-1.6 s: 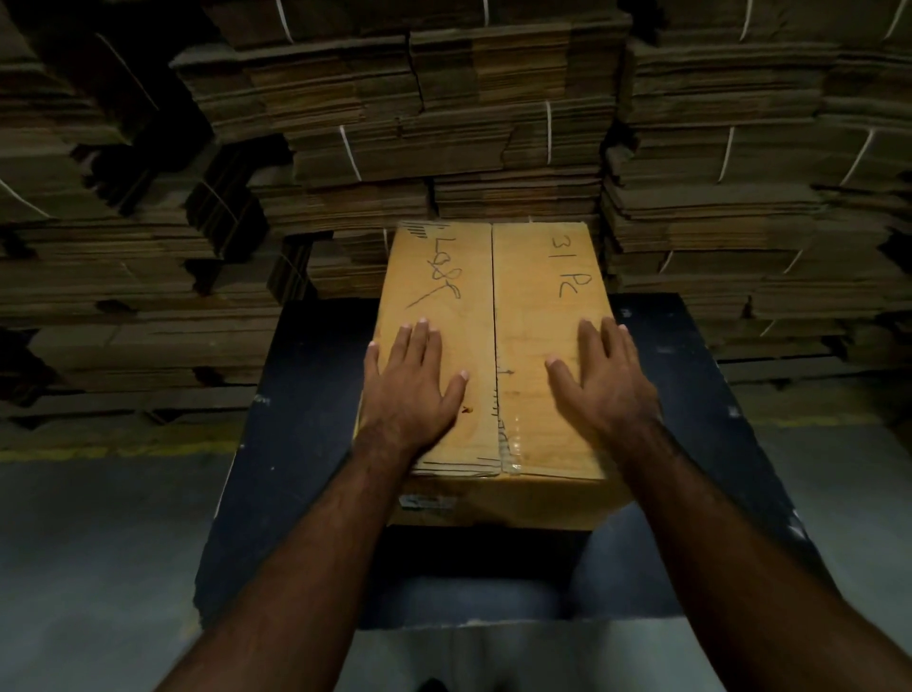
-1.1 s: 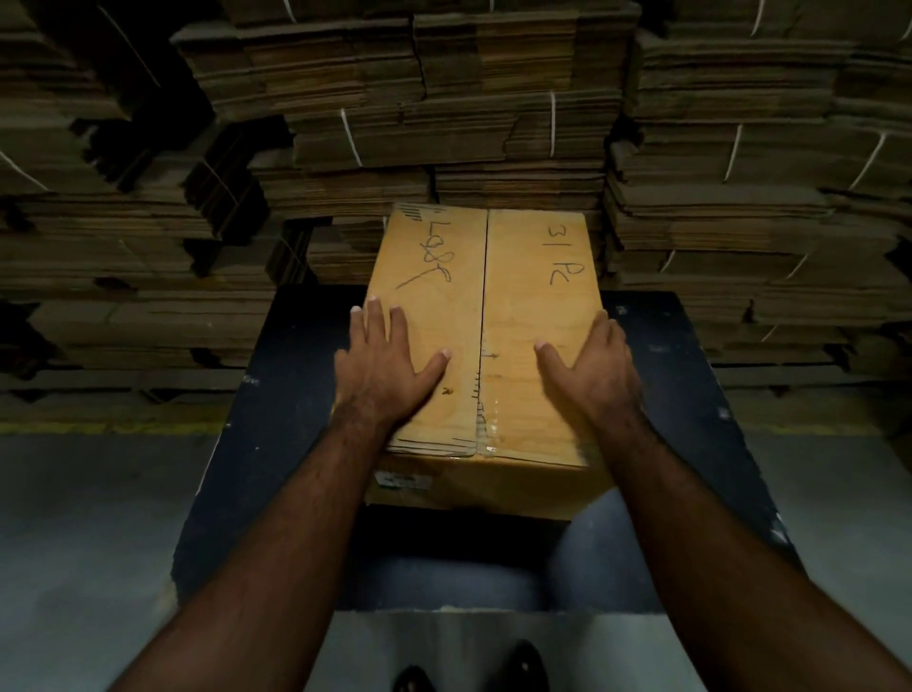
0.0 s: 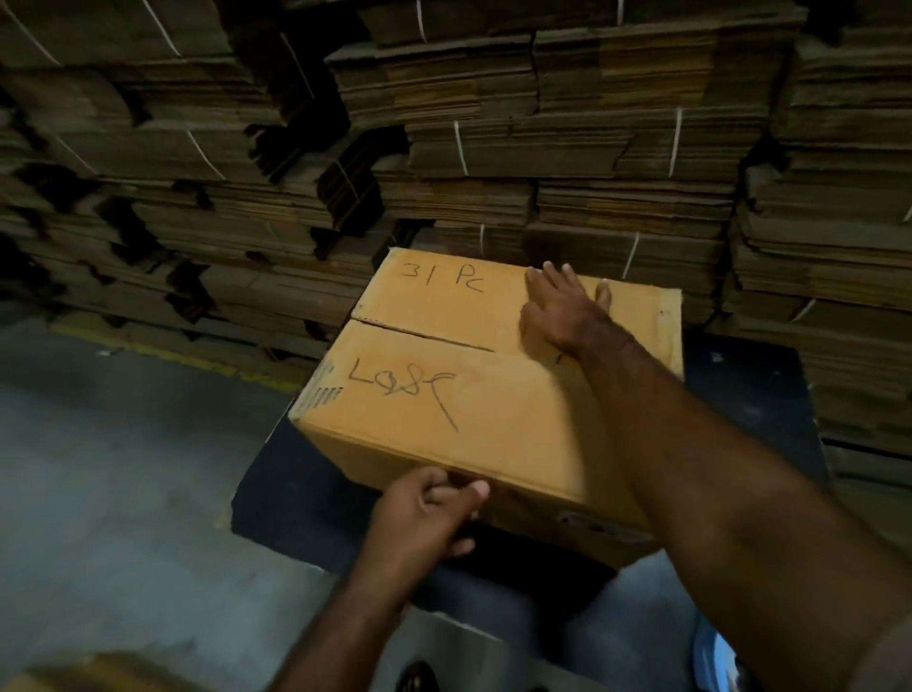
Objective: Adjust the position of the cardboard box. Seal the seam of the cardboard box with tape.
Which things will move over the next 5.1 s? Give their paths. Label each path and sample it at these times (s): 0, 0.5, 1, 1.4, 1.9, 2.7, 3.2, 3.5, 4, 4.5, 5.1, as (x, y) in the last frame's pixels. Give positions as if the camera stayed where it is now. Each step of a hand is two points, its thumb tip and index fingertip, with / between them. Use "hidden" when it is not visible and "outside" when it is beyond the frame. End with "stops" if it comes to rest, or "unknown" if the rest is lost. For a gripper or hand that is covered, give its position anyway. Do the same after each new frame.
brown cardboard box with handwriting: (492, 392) (494, 381) (503, 396) (534, 412) stops
blue tape dispenser with tape roll: (712, 659) (712, 659) (712, 659) (712, 659) (753, 644) (746, 427) (471, 441) (427, 426) (439, 374) (498, 349) (442, 333)
left hand: (472, 488)/(468, 497) (416, 364)/(416, 328) (397, 338)/(379, 302) (433, 365)/(406, 341) (664, 569)/(620, 434) (586, 328)/(610, 386) (412, 339)/(434, 383) (381, 347)/(398, 361) (408, 305)/(406, 321) (349, 296)/(353, 314) (363, 324)/(357, 343)
right hand: (525, 305)/(533, 271) (458, 368)/(491, 334) (627, 402)/(681, 382) (725, 430)/(763, 431) (695, 657)/(772, 630) (713, 405)/(705, 372) (462, 447)/(480, 388) (429, 447)/(458, 354) (435, 398)/(474, 310) (488, 369)/(498, 294) (443, 357)/(453, 306)

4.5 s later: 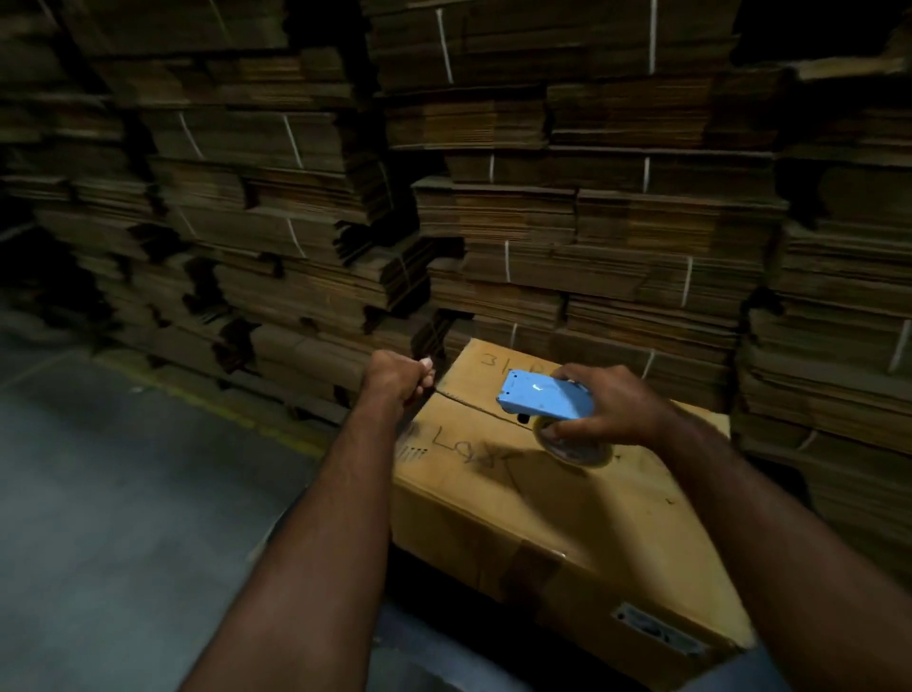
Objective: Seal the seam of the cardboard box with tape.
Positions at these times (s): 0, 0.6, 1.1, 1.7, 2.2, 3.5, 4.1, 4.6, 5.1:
brown cardboard box with handwriting: (563, 499) (563, 499) (563, 499) (563, 499) (563, 499) (510, 457) (517, 462) (503, 457) (507, 457)
blue tape dispenser with tape roll: (556, 408) (493, 388) (478, 387) (486, 390) (536, 391) (528, 394) (527, 397) (533, 392) (582, 415)
left hand: (431, 359)/(434, 372) (425, 386)/(418, 401) (434, 385)/(429, 367) (453, 406)/(456, 373) (449, 397)/(437, 364) (456, 404)/(432, 358) (424, 383)/(396, 353) (490, 425)/(474, 383) (544, 449)/(529, 401)
right hand: (545, 424)/(553, 370) (499, 417)/(507, 379) (491, 423)/(499, 385) (485, 415)/(484, 385) (526, 411)/(518, 380) (531, 419)/(521, 386) (532, 421)/(522, 389) (531, 413)/(522, 382) (581, 436)/(570, 406)

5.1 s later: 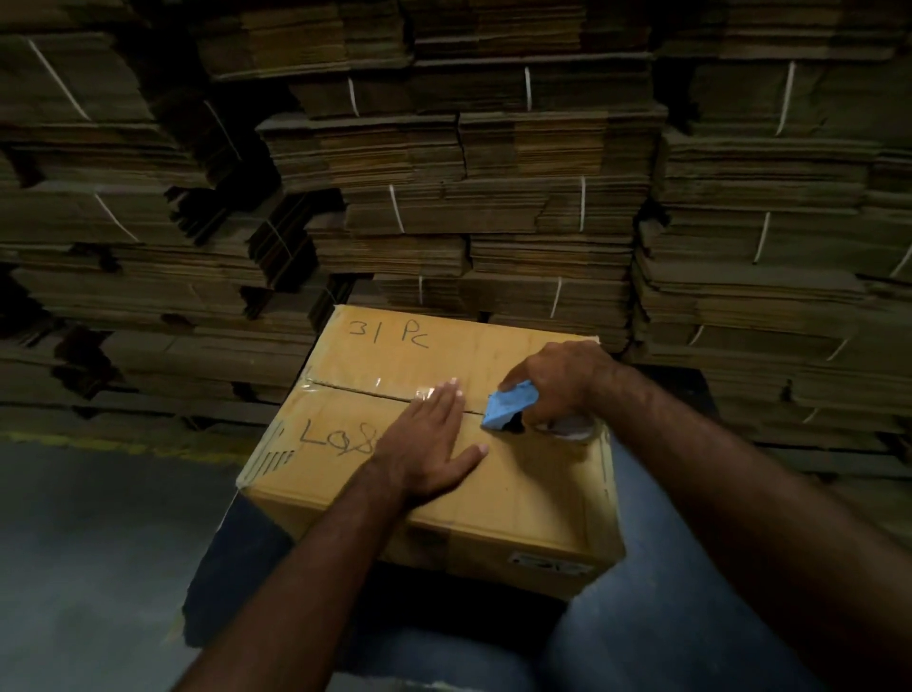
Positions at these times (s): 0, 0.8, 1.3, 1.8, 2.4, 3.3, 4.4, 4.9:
brown cardboard box with handwriting: (445, 439) (447, 441) (443, 440) (445, 438) (421, 442) (425, 441) (423, 440) (429, 433)
blue tape dispenser with tape roll: (523, 408) (526, 407) (562, 403) (576, 414) (544, 415) (638, 431) (637, 429) (646, 430)
left hand: (486, 442)/(458, 386) (427, 404)/(382, 372) (514, 466)/(469, 404) (560, 465)/(499, 392) (568, 482)/(492, 403) (572, 454)/(496, 392) (605, 484)/(545, 402) (596, 462)/(559, 399)
right hand: (522, 420)/(503, 384) (520, 417)/(503, 378) (557, 417)/(532, 381) (573, 424)/(547, 385) (543, 423)/(521, 384) (623, 441)/(601, 393) (626, 440)/(602, 392) (636, 442)/(612, 394)

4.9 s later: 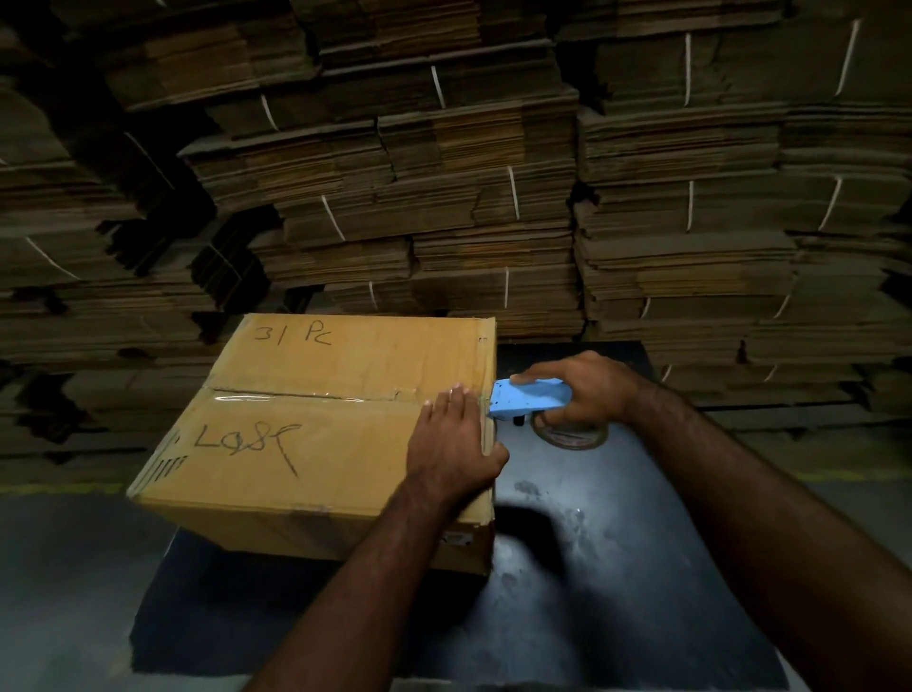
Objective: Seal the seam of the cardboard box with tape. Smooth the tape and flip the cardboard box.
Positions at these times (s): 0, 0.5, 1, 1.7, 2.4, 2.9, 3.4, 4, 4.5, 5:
brown cardboard box with handwriting: (335, 432) (338, 437) (336, 430) (321, 416) (335, 429) (334, 425) (337, 432) (389, 430) (405, 436) (392, 417)
blue tape dispenser with tape roll: (542, 404) (560, 413) (564, 416) (568, 445) (616, 568) (624, 563) stops
left hand: (502, 441)/(469, 384) (505, 449)/(487, 389) (509, 446)/(503, 390) (512, 435)/(500, 376) (493, 446)/(484, 399) (488, 434)/(480, 394) (449, 418)/(437, 380) (390, 393)/(379, 364) (226, 363)/(209, 362) (214, 374)/(215, 397)
right hand: (540, 417)/(519, 374) (558, 420)/(533, 377) (564, 428)/(540, 383) (568, 471)/(576, 427) (564, 553)/(559, 537) (501, 365)/(476, 388) (475, 383)/(502, 369) (484, 371)/(527, 361) (449, 368)/(496, 358) (433, 357)/(479, 328)

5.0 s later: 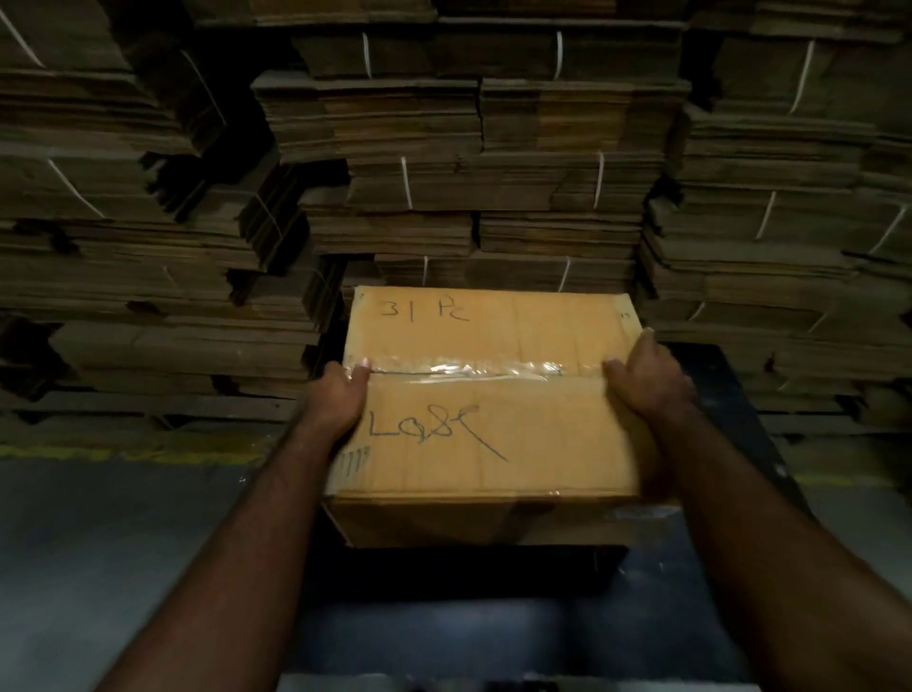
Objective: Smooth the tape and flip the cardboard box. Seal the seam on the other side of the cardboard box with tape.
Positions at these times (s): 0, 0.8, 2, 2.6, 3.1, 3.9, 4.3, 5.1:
brown cardboard box with handwriting: (492, 411) (501, 419) (535, 423) (560, 455) stops
blue tape dispenser with tape roll: (775, 584) (775, 584) (775, 584) (771, 597) outside (735, 550) (766, 537) (639, 541)
left hand: (367, 353)/(349, 378) (432, 433)/(334, 396) (562, 486)/(510, 437) (689, 592)/(643, 515) (805, 405)/(822, 468) (680, 470)/(665, 502) (689, 490)/(669, 495) (417, 515)/(415, 532)
right hand: (608, 358)/(652, 332) (598, 374)/(628, 333) (750, 525)/(747, 504) (752, 595)/(773, 589) outside/(911, 445) (756, 609)/(730, 497) (778, 609)/(766, 477) (652, 583)/(599, 480)

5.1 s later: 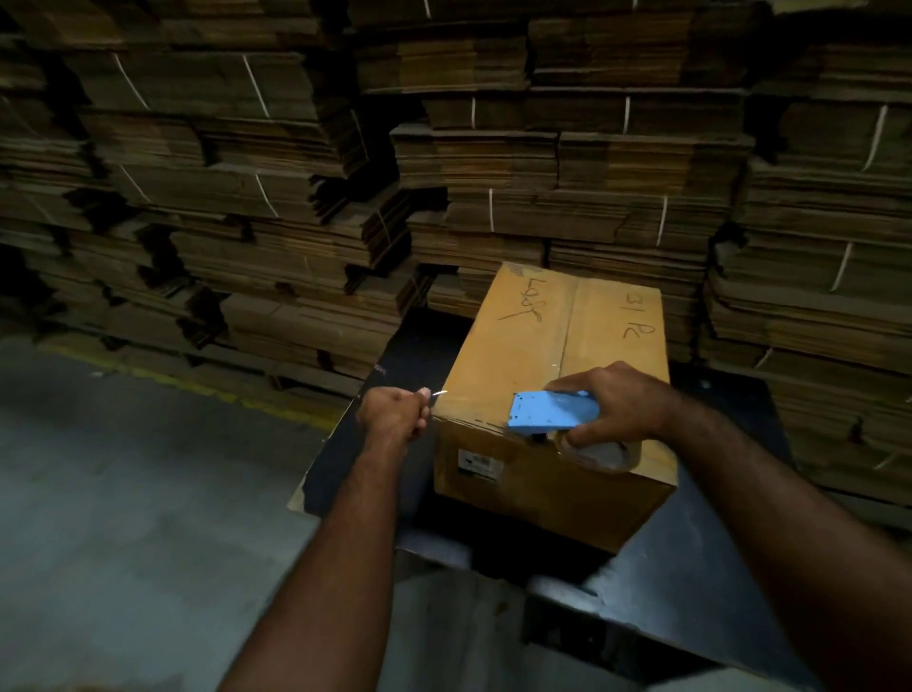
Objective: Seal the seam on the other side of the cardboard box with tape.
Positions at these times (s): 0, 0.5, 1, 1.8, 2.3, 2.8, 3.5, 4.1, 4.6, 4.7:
brown cardboard box with handwriting: (559, 399) (559, 399) (549, 398) (551, 385) (538, 385) (540, 385) (534, 383) (538, 386) stops
blue tape dispenser with tape roll: (567, 422) (515, 415) (514, 420) (505, 409) (569, 428) (581, 431) (647, 462) (708, 494) (754, 522) (754, 520)
left hand: (425, 392)/(422, 403) (415, 388)/(413, 403) (447, 437)/(451, 387) (439, 416)/(448, 383) (434, 424)/(455, 384) (515, 445)/(515, 407) (545, 464)/(561, 430) (604, 487)/(617, 452) (597, 487)/(616, 448) (613, 496)/(639, 453)
right hand: (562, 436)/(548, 382) (515, 429)/(508, 382) (515, 436)/(506, 390) (503, 431)/(501, 383) (565, 449)/(547, 402) (574, 445)/(547, 399) (626, 473)/(598, 416) (675, 499)/(644, 438) (715, 524)/(685, 459) (714, 524)/(687, 461)

